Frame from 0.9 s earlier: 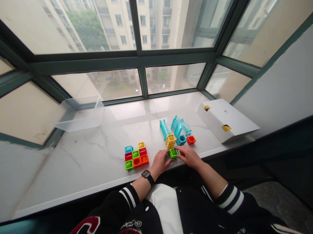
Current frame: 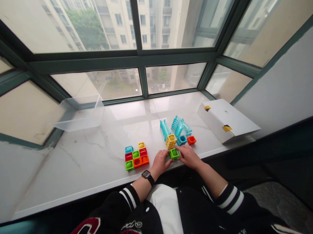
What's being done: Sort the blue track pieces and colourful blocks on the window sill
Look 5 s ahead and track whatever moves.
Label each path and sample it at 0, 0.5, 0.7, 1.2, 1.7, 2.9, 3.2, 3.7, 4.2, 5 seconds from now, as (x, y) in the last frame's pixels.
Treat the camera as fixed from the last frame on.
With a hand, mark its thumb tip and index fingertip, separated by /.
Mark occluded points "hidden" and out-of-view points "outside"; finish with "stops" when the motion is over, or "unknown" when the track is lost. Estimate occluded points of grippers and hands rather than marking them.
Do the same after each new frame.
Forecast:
orange cube block: (145, 160) (145, 160) (145, 160) (145, 160) (145, 160) (145, 160) (145, 160) (148, 164) (147, 159) (154, 155)
left hand: (173, 160)/(171, 153) (173, 160)/(172, 152) (173, 160)/(172, 152) (173, 160)/(171, 152) (173, 161)/(171, 152) (138, 153)/(139, 146) (141, 154)/(143, 148) stops
right hand: (179, 157)/(173, 146) (179, 157)/(174, 145) (179, 157)/(174, 146) (179, 157)/(174, 146) (185, 156)/(182, 143) (150, 166)/(144, 157) (150, 168)/(146, 161) (152, 166)/(149, 164) (150, 163)/(152, 161) (156, 159)/(155, 152)

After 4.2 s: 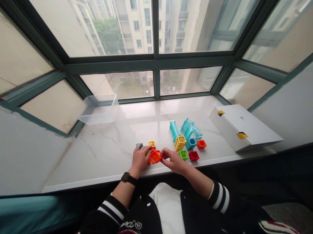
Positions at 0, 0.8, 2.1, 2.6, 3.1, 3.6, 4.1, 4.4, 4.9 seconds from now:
orange cube block: (156, 157) (163, 153) (176, 147) (208, 141) (210, 143) (205, 140) stops
left hand: (150, 151)/(152, 146) (150, 152)/(152, 146) (171, 158)/(169, 147) (155, 151)/(156, 147) stops
right hand: (159, 160)/(161, 158) (165, 156)/(164, 150) (172, 155)/(176, 136) (203, 143)/(207, 135) (204, 146)/(209, 139) (200, 143)/(203, 137) (198, 144)/(202, 138) stops

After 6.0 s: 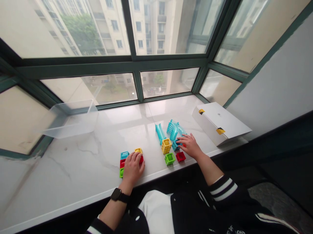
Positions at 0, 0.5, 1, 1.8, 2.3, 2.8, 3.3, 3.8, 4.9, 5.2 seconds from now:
orange cube block: (130, 174) (130, 174) (130, 174) (130, 174) (136, 173) (139, 160) (137, 163) (141, 161) (194, 142) (196, 140)
left hand: (143, 160)/(143, 155) (143, 161)/(143, 155) (144, 161)/(144, 154) (137, 158)/(136, 152) (137, 158)/(137, 156) (137, 158)/(136, 154) (142, 166)/(139, 155) (147, 165)/(141, 157) (148, 153)/(148, 145) (159, 157)/(162, 151)
right hand: (179, 145)/(176, 144) (179, 144)/(177, 142) (168, 150)/(163, 149) (141, 181)/(136, 173) (146, 173)/(143, 171) (151, 163)/(148, 156) (150, 170)/(145, 161) (149, 169)/(148, 151) (189, 147)/(197, 135) (192, 145)/(198, 134)

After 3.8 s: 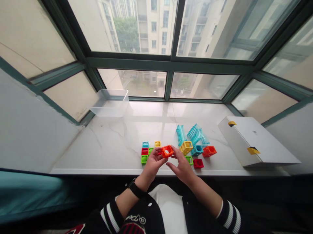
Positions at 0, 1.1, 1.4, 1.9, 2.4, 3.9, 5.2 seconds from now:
orange cube block: (167, 151) (220, 151) (221, 151) (215, 146) (214, 147) (216, 148) (216, 148)
left hand: (167, 158)/(162, 149) (167, 148)/(168, 141) (179, 155)/(184, 150) (188, 159)/(195, 157) (163, 146)/(164, 143) (157, 149)/(158, 147) (156, 150)/(159, 151)
right hand: (168, 162)/(170, 146) (212, 156)/(224, 146) (215, 155)/(225, 145) (211, 151)/(217, 142) (209, 151)/(215, 142) (218, 152)/(228, 144) (161, 166)/(159, 156)

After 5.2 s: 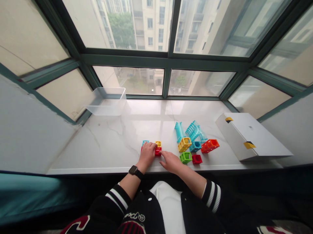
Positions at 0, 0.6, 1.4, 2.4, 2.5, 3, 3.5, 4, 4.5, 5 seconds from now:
red cube block: (158, 151) (159, 153) (165, 148) (169, 147) (169, 148) (176, 147) (206, 150) (203, 156) (198, 157) (198, 157)
left hand: (155, 147)/(157, 148) (155, 148)/(158, 149) (154, 146)/(157, 144) (166, 153)/(165, 143) (166, 153)/(166, 143) (170, 152)/(174, 141) (184, 156)/(190, 145) (186, 158)/(191, 151) (187, 166)/(194, 156) (186, 165)/(192, 156)
right hand: (160, 162)/(158, 153) (163, 161)/(161, 156) (168, 154)/(168, 150) (168, 156)/(170, 141) (168, 156)/(170, 142) (170, 154)/(174, 139) (199, 154)/(205, 142) (199, 159)/(203, 149) (194, 160)/(198, 151) (194, 161)/(198, 151)

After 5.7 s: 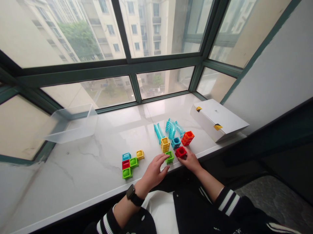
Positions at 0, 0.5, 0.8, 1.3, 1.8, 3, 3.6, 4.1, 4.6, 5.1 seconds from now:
yellow cube block: (140, 155) (140, 155) (140, 155) (140, 155) (140, 155) (140, 155) (141, 155) (141, 147) (148, 149) (145, 153)
left hand: (168, 166)/(171, 156) (168, 168)/(172, 157) (168, 168)/(172, 158) (168, 168)/(172, 158) (169, 168)/(172, 158) (135, 158)/(135, 152) (138, 159)/(141, 152) (138, 158)/(143, 152) (141, 157)/(143, 150) (144, 159)/(144, 154)
right hand: (178, 157)/(180, 147) (178, 156)/(181, 146) (178, 156)/(181, 146) (178, 156)/(181, 146) (177, 157)/(181, 146) (153, 162)/(144, 158) (145, 163)/(142, 157) (147, 158)/(143, 149) (154, 161)/(152, 151) (152, 165)/(149, 155)

